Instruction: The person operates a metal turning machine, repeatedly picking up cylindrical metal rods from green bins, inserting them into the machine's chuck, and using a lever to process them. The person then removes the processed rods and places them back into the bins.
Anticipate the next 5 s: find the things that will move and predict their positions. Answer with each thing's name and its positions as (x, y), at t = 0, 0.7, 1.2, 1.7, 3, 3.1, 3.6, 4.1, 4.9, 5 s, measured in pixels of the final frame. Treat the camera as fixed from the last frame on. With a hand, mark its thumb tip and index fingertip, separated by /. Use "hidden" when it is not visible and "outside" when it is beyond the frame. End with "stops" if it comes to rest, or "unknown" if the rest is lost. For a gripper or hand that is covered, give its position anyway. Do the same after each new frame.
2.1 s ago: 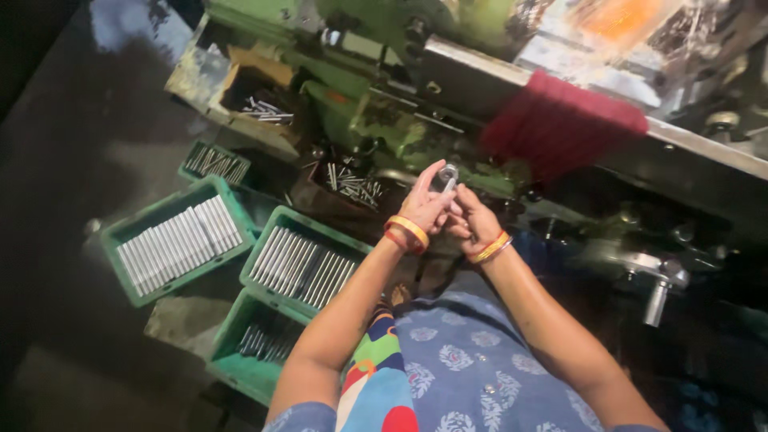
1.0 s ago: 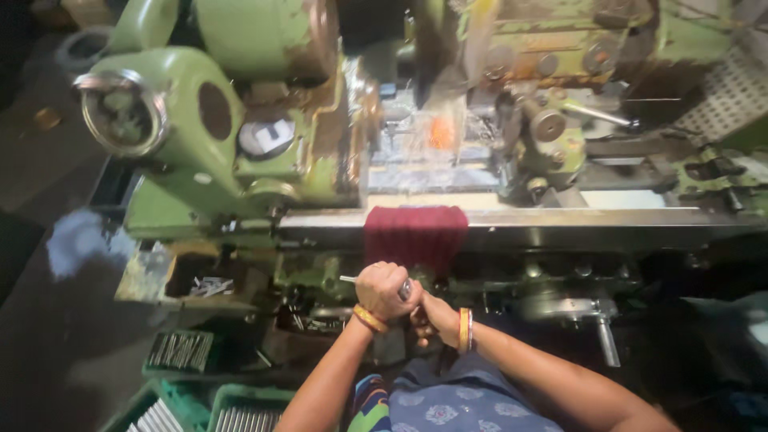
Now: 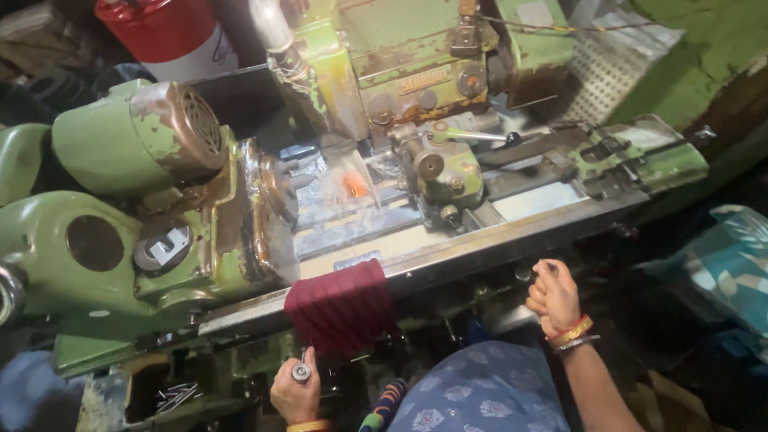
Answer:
steel rod: (342, 174) (342, 174) (342, 174) (342, 174) (366, 167) stops
metal ring clamp (drive dog): (301, 372) (285, 423) outside (294, 416) (338, 164) (338, 163) (334, 166) stops
small hex key: (550, 266) (559, 336) (550, 349) (523, 305) hidden hidden hidden hidden (508, 155) (508, 155)
left hand: (310, 348)/(303, 372) (304, 397)/(292, 424) (301, 422)/outside (308, 391)/(297, 409) (344, 153)/(350, 157) stops
right hand: (542, 264)/(539, 269) (549, 336)/(550, 341) (538, 348)/(540, 354) (514, 304)/(513, 306) (509, 146)/(509, 143) stops

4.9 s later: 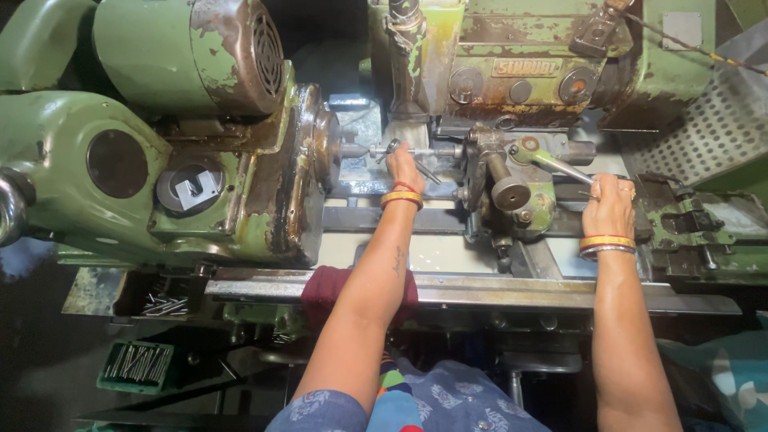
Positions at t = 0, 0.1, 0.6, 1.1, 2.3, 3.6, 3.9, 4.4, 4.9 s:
steel rod: (421, 168) (420, 169) (422, 166) (415, 158) (404, 156) (395, 148) stops
steel rod: (420, 151) (419, 152) (419, 150) (418, 150) (408, 172) hidden hidden (290, 336) (318, 390)
metal ring clamp (drive dog): (394, 146) (393, 147) (393, 145) (385, 142) (376, 150) (360, 149) (360, 149) (360, 149) hidden
metal ring clamp (drive dog): (376, 151) (376, 151) (376, 151) (375, 151) hidden hidden hidden (283, 337) (322, 387)
small hex key: (588, 196) (588, 196) (587, 194) (595, 186) (599, 178) hidden hidden hidden (339, 378)
left hand: (402, 133)/(404, 138) (401, 133)/(404, 138) (402, 130)/(404, 137) (391, 121)/(397, 127) (380, 131)/(391, 136) (438, 186)/(429, 174) (374, 210)/(347, 193) (298, 331)/(285, 327) (337, 385)/(322, 374)
right hand: (594, 186)/(595, 180) (595, 186)/(595, 180) (597, 186)/(597, 180) (597, 177)/(593, 184) (610, 169)/(607, 174) (605, 325)/(601, 330) (588, 329)/(592, 336) (386, 348)/(391, 345) (345, 370)/(343, 377)

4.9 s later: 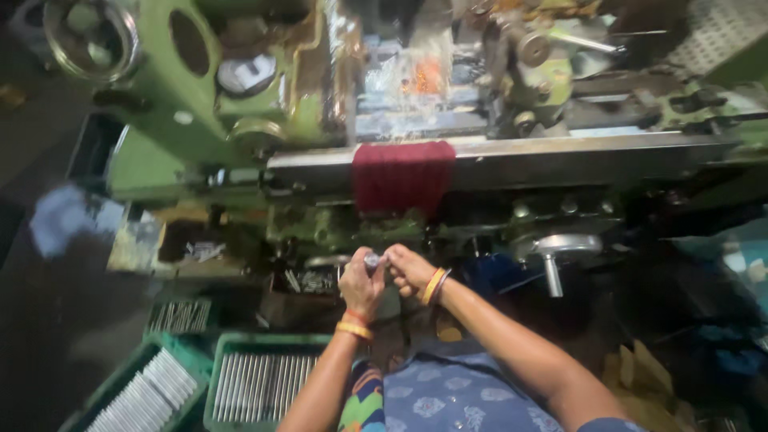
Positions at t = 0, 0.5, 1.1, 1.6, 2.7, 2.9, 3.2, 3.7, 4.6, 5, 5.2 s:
steel rod: (368, 263) (350, 284) (311, 327) (273, 387) hidden hidden hidden hidden hidden hidden hidden
steel rod: hidden hidden hidden hidden hidden outside outside (359, 272) (330, 281) (310, 278) (310, 275)
metal ring clamp (drive dog): (372, 260) (382, 274) (432, 217) (469, 226) (462, 235) (460, 235) (447, 241) (364, 261) (357, 275) (361, 291) (365, 282)
small hex key: (384, 259) (412, 240) (440, 220) (476, 236) (471, 248) (470, 250) hidden hidden hidden hidden (379, 266)
left hand: (385, 258)/(371, 249) (385, 276)/(374, 263) (319, 333)/(314, 322) (272, 391)/(272, 389) outside outside (242, 428)/(251, 425) (362, 278)/(355, 254) (368, 271)/(352, 268) (369, 283)/(354, 288) (374, 270)/(354, 277)
right hand: (389, 252)/(388, 259) (394, 268)/(393, 275) (443, 217)/(444, 223) (480, 228)/(481, 236) (470, 235)/(474, 244) (469, 233)/(470, 243) (456, 241)/(456, 248) (383, 262)/(383, 272) (372, 271)/(371, 280) (368, 278)/(369, 312) (390, 248)/(385, 278)

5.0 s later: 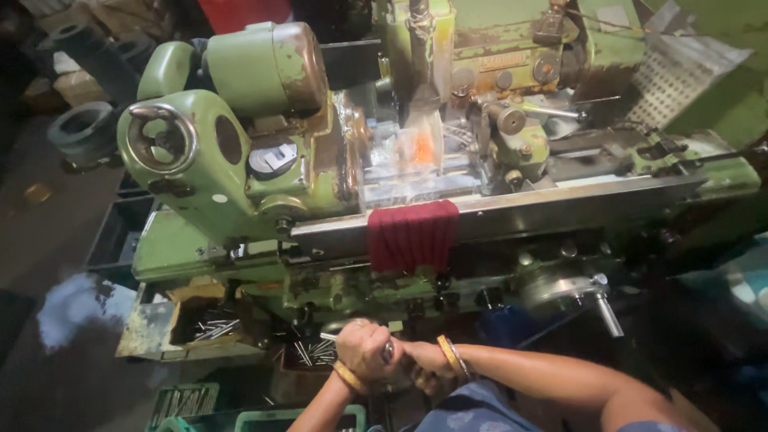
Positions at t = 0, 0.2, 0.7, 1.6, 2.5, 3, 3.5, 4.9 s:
steel rod: (415, 133) (415, 133) (415, 133) (415, 133) (415, 133) (415, 133) (430, 134) (433, 136)
steel rod: (340, 338) (339, 337) hidden hidden (350, 344) (436, 134) stops
metal ring clamp (drive dog): (388, 350) (390, 341) (353, 372) (299, 419) (374, 319) (410, 115) (416, 132) (414, 126)
small hex key: hidden (400, 325) hidden hidden (465, 285) (618, 84) (574, 122) (574, 127)
left hand: (396, 339)/(382, 345) (399, 326)/(381, 335) (306, 388)/(300, 401) (306, 402)/(298, 415) (386, 306)/(372, 321) (427, 92)/(431, 105) (422, 112)/(428, 116) (420, 112)/(422, 118)
right hand: (391, 337)/(395, 373) (409, 306)/(407, 336) (577, 369)/(581, 378) (523, 338)/(525, 335) (469, 281)/(466, 284) (615, 83)/(610, 87) (579, 115)/(578, 118) (579, 119)/(578, 117)

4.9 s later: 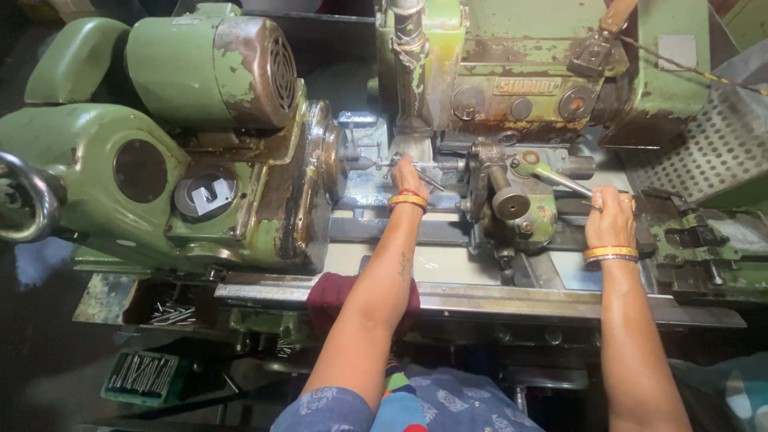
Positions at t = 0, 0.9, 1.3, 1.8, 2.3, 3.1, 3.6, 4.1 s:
steel rod: (425, 164) (423, 164) (422, 164) (427, 165) (426, 165) (421, 188) (425, 178) (425, 176)
steel rod: (427, 179) (426, 179) (426, 178) (428, 182) (414, 168) (403, 164) (411, 165) (410, 164)
metal ring clamp (drive dog): (383, 164) (383, 164) (383, 164) (387, 164) (385, 172) (384, 184) stops
metal ring clamp (drive dog): (397, 160) (396, 159) (395, 159) (401, 159) (386, 154) (384, 167) stops
small hex key: (589, 204) (588, 205) (589, 205) hidden hidden (597, 191) stops
left hand: (406, 147)/(409, 150) (405, 147)/(411, 155) (406, 147)/(411, 154) (409, 144)/(410, 151) (393, 136)/(397, 143) (390, 153)/(397, 161) (389, 156)/(395, 158) (388, 154)/(393, 156)
right hand: (597, 197)/(596, 193) (597, 197)/(597, 194) (598, 197)/(597, 194) (601, 199)/(600, 195) (590, 199)/(591, 208) (605, 181)/(609, 183) stops

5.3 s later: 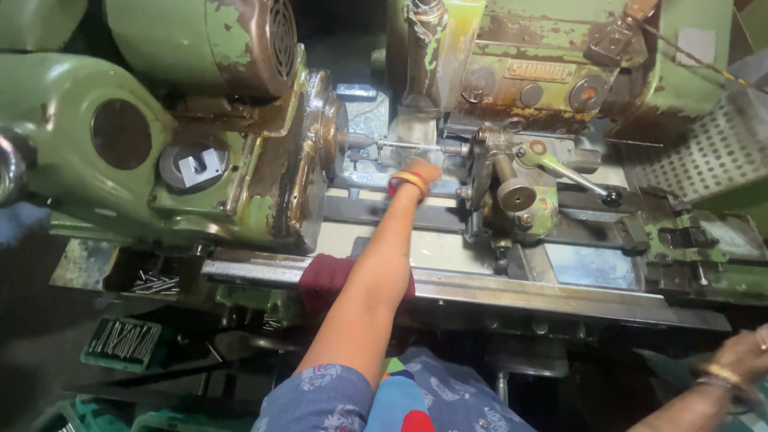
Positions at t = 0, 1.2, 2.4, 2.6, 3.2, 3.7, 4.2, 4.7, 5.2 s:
steel rod: hidden (316, 360) (252, 427) outside outside outside hidden hidden hidden
metal ring clamp (drive dog): hidden (318, 355) (274, 423) (259, 427) (299, 342) (339, 320) (363, 311) (343, 319) (333, 333)
small hex key: hidden hidden hidden hidden (311, 344) (352, 321) (377, 313) (357, 320) (346, 336)
left hand: (434, 163)/(431, 163) (326, 357)/(313, 344) (269, 426)/(259, 414) outside/(246, 426) outside outside outside outside outside
right hand: (759, 327)/(752, 326) (355, 345)/(350, 346) (280, 408)/(282, 419) (263, 418)/(269, 430) (315, 340)/(319, 344) (356, 321)/(360, 325) (380, 312)/(387, 317) (360, 318)/(366, 323) (349, 332)/(356, 338)

